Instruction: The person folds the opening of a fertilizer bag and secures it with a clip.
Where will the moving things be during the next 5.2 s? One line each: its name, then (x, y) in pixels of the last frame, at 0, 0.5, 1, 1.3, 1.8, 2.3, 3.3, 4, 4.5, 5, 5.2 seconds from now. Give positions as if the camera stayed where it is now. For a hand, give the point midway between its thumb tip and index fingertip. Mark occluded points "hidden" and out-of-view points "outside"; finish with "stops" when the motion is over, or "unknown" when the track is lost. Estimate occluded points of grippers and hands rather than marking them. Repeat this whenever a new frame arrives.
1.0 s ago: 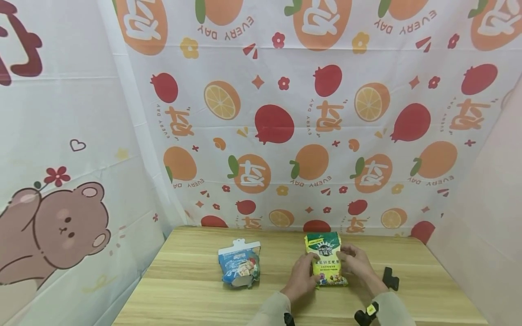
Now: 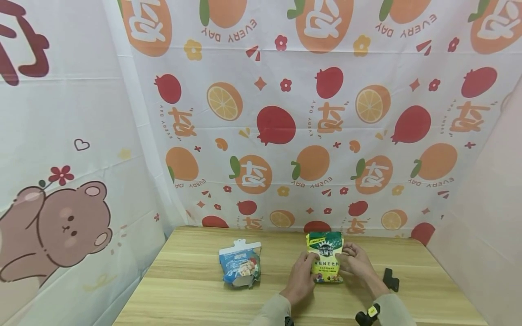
left hand: (306, 269) (302, 269) (304, 268) (305, 267) (310, 266) (312, 266) stops

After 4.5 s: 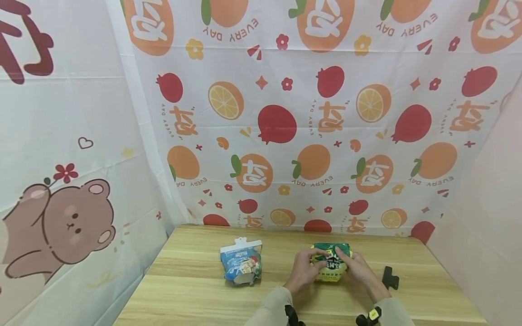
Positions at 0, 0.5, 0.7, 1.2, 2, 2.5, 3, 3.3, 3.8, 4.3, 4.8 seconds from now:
right hand: (320, 252) (320, 253) (321, 251) (323, 250) (317, 249) (312, 257) (311, 260) (311, 261) stops

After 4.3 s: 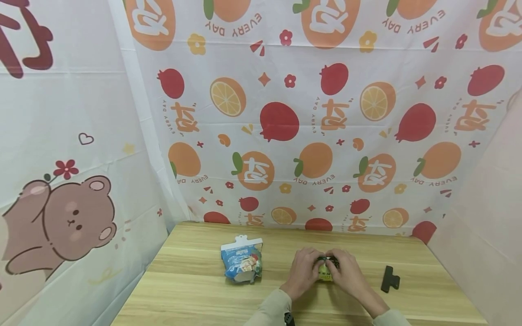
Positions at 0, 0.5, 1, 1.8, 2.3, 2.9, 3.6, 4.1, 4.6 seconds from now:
right hand: (311, 261) (312, 264) (313, 264) (314, 264) (318, 263) (325, 263) (328, 263) stops

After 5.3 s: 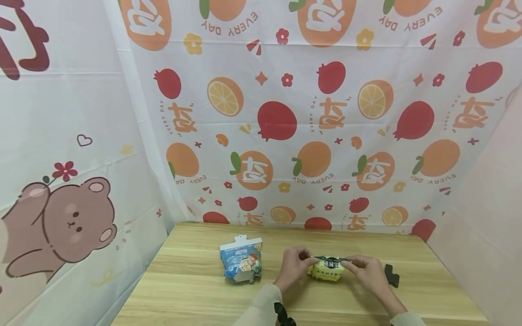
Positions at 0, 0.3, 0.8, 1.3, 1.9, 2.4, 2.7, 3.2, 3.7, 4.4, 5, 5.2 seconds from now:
left hand: (303, 261) (303, 261) (303, 261) (309, 258) (325, 262) (326, 264) (326, 265) (324, 263) (314, 259) (313, 259) stops

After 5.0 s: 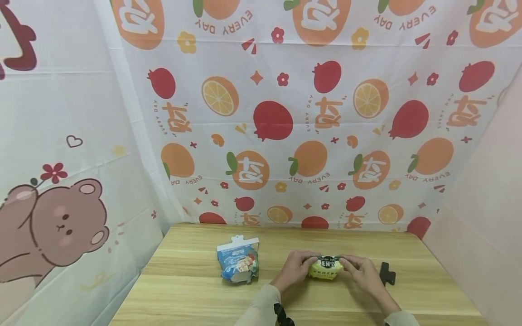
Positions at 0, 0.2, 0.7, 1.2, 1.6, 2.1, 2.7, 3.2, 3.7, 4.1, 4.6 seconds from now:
left hand: (306, 258) (306, 258) (305, 259) (314, 262) stops
right hand: (326, 260) (326, 260) (326, 260) (327, 260) (326, 260) (325, 262) (327, 257) (345, 251) (360, 255) (370, 261) (376, 270)

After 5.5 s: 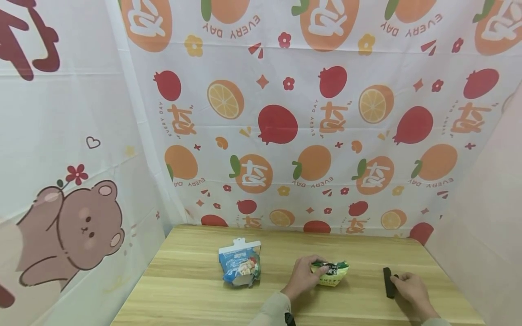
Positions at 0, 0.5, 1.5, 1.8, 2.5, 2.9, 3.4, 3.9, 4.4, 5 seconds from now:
black bag clip: (391, 283) (387, 282) (367, 254) (359, 246) (340, 245) (335, 246) (331, 248) (328, 251) (325, 254) (327, 258)
right hand: (382, 283) (377, 283) (360, 255) (351, 248) (332, 246) (328, 248) (324, 250) (324, 254) (320, 259) (326, 258)

